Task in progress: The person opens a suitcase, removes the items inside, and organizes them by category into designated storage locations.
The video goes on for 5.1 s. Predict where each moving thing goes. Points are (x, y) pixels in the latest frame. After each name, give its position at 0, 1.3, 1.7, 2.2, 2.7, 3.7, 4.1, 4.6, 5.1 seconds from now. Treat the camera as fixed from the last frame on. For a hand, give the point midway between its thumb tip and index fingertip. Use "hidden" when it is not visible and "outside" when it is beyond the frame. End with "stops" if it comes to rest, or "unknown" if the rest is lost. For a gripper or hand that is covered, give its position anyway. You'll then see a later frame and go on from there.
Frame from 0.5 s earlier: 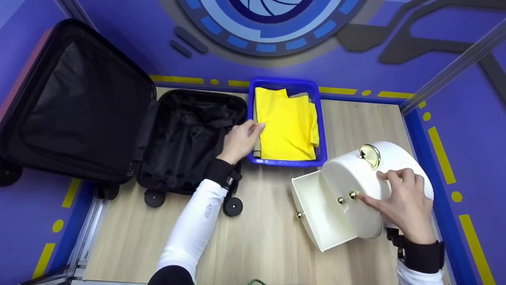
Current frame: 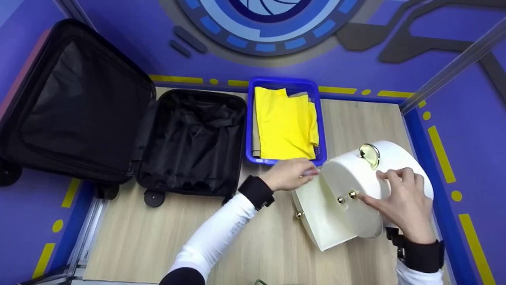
white organizer drawer with gold knob: (323, 212) (323, 212) (323, 212) (323, 212) (323, 212) (324, 212) (326, 210) (330, 208) (334, 204)
left hand: (316, 178) (316, 221) (314, 220) (321, 194) (292, 195) (302, 218) (304, 215) (317, 214) (325, 208)

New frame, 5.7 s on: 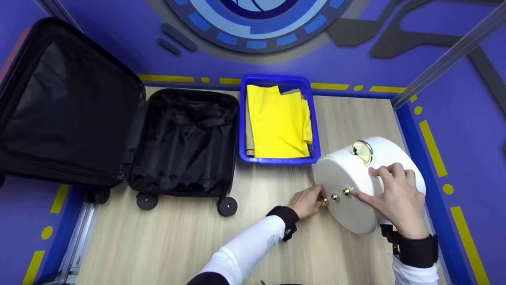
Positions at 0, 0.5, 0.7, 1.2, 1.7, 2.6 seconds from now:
white cosmetic organizer with gold knobs: (368, 180) (368, 180) (368, 180) (370, 180) (371, 178) (359, 105)
left hand: (326, 202) (312, 203) (291, 196) (227, 189) (233, 193) (235, 191)
right hand: (365, 187) (365, 186) (363, 185) (344, 188) (346, 177) (358, 110)

